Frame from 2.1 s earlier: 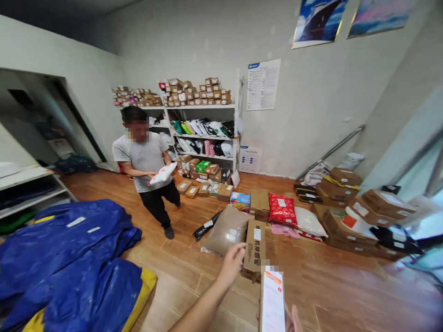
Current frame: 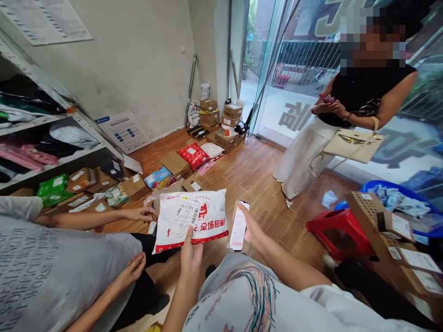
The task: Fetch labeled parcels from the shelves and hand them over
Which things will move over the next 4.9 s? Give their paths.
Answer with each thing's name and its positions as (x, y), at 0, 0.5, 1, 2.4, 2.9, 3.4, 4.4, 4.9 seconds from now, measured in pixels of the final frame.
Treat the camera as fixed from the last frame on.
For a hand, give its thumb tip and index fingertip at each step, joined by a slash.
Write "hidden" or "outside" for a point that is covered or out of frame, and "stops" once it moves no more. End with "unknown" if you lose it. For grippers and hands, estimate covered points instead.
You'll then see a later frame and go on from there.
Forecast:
smartphone with lit screen: (239, 226) (239, 222) (239, 226) hidden hidden (205, 238) (209, 228) (209, 228)
white and red mailer parcel: (190, 219) (201, 212) (198, 212) (166, 241) (165, 237) (164, 234) (173, 228) (172, 228)
left hand: (192, 227)/(183, 219) (204, 228)/(195, 215) (203, 231)/(195, 217) (178, 247)/(177, 231) unknown
right hand: (239, 204)/(236, 213) (241, 220)/(240, 209) (236, 221)/(238, 212) unknown

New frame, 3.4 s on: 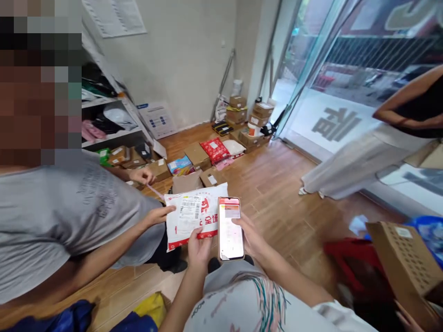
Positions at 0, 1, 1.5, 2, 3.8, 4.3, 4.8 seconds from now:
smartphone with lit screen: (230, 228) (235, 220) (235, 220) (231, 219) (204, 232) (209, 227) (229, 217)
right hand: (231, 222)/(229, 211) (234, 221)/(237, 205) (236, 219)/(236, 209) (239, 230)/(234, 207) (211, 226)/(206, 213) (216, 251)/(213, 207) (237, 227)/(231, 202)

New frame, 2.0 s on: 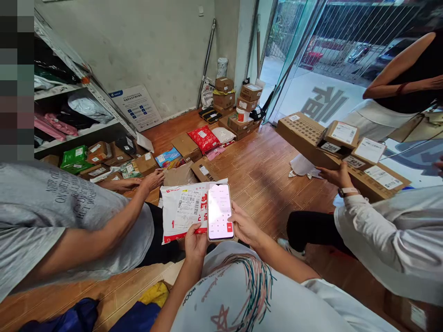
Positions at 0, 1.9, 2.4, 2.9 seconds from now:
smartphone with lit screen: (219, 212) (190, 230) (195, 224) (217, 211)
right hand: (228, 222)/(223, 199) (197, 223)/(191, 209) (203, 249)/(199, 202) (225, 220)/(219, 194)

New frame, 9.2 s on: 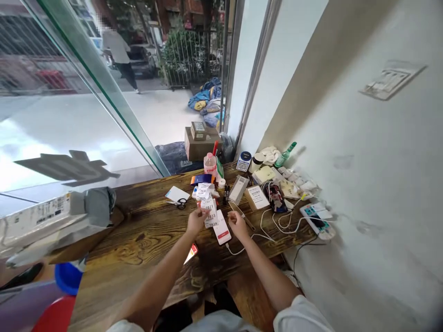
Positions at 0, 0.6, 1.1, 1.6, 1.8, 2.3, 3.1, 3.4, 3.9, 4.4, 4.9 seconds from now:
strip of numbered labels: (208, 205) (206, 176) (205, 187) (206, 191) (205, 190) (208, 174) (203, 183) (204, 184) (204, 183) (201, 183) (200, 181)
small torn label piece: hidden hidden hidden hidden hidden hidden hidden hidden hidden (217, 208) (211, 232)
left hand: (214, 212)/(210, 211) (201, 155)/(199, 149) (211, 195)/(204, 191) (208, 200)/(204, 190) (203, 180)/(201, 182) (195, 165)/(202, 168) (211, 195)/(209, 194) (210, 195)/(209, 193) unknown
right hand: (230, 220)/(228, 213) (213, 199)/(214, 194) (212, 196)/(211, 196) (211, 195)/(210, 185) (211, 192)/(209, 188) (212, 180)/(210, 184) (215, 202)/(211, 200) (216, 202)/(213, 203) (215, 202)/(213, 200) (215, 210)/(216, 211) (213, 231)/(215, 231)

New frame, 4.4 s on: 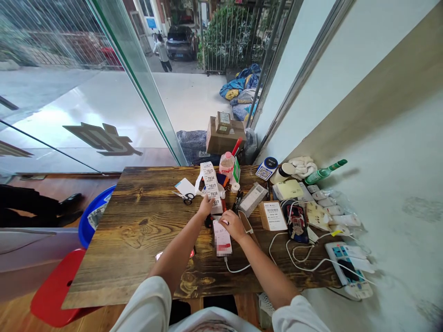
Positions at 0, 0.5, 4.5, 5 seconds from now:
strip of numbered labels: (210, 185) (209, 186) (204, 191) (200, 192)
small torn label piece: (221, 220) (207, 252) hidden (89, 212)
left hand: (216, 196)/(215, 195) (205, 251)/(209, 244) (65, 216)/(71, 212) (82, 214)/(85, 213)
right hand: (219, 222)/(220, 224) (209, 252)/(212, 251) (203, 194)/(207, 194) (97, 227)/(102, 214)

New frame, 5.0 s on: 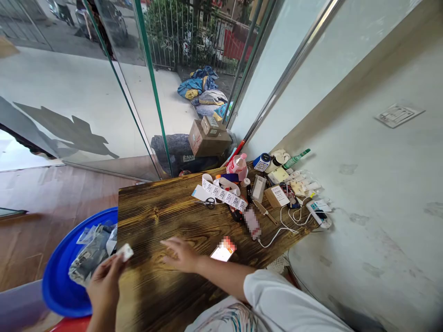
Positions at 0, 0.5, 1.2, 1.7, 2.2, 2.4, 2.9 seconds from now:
small torn label piece: (125, 252) (106, 308) hidden hidden hidden hidden hidden
left hand: (123, 257)/(117, 256) (96, 317)/(104, 306) outside unknown
right hand: (165, 257)/(161, 243) (101, 314)/(101, 306) (65, 302)/(69, 304) unknown

